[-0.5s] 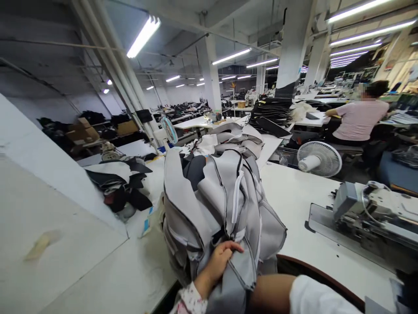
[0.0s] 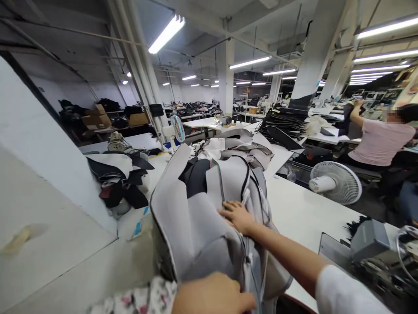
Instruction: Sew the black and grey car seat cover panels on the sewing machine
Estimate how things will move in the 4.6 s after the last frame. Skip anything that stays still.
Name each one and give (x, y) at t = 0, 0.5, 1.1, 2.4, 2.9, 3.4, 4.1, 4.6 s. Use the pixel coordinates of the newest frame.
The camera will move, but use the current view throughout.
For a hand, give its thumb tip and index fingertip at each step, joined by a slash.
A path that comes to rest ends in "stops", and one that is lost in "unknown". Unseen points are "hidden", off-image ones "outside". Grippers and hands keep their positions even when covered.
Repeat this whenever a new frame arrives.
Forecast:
pile of grey seat covers: (212, 227) (211, 197) (211, 186) hidden (252, 237) stops
grey and black seat cover with white flap: (219, 147) (219, 147) hidden (208, 168) (218, 195) (201, 195) (204, 176) (206, 175)
right hand: (223, 221)/(220, 210) (241, 174)/(237, 170) unknown

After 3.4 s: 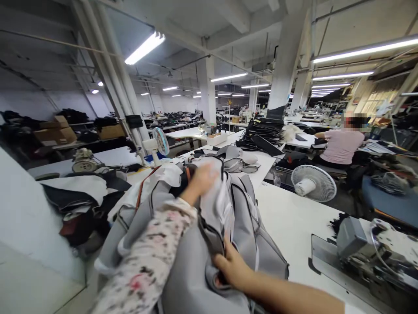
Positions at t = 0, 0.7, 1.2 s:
grey and black seat cover with white flap: (193, 214) (194, 191) (196, 189)
left hand: (215, 172)/(214, 168) (220, 213)/(221, 200) (222, 220)/(222, 206)

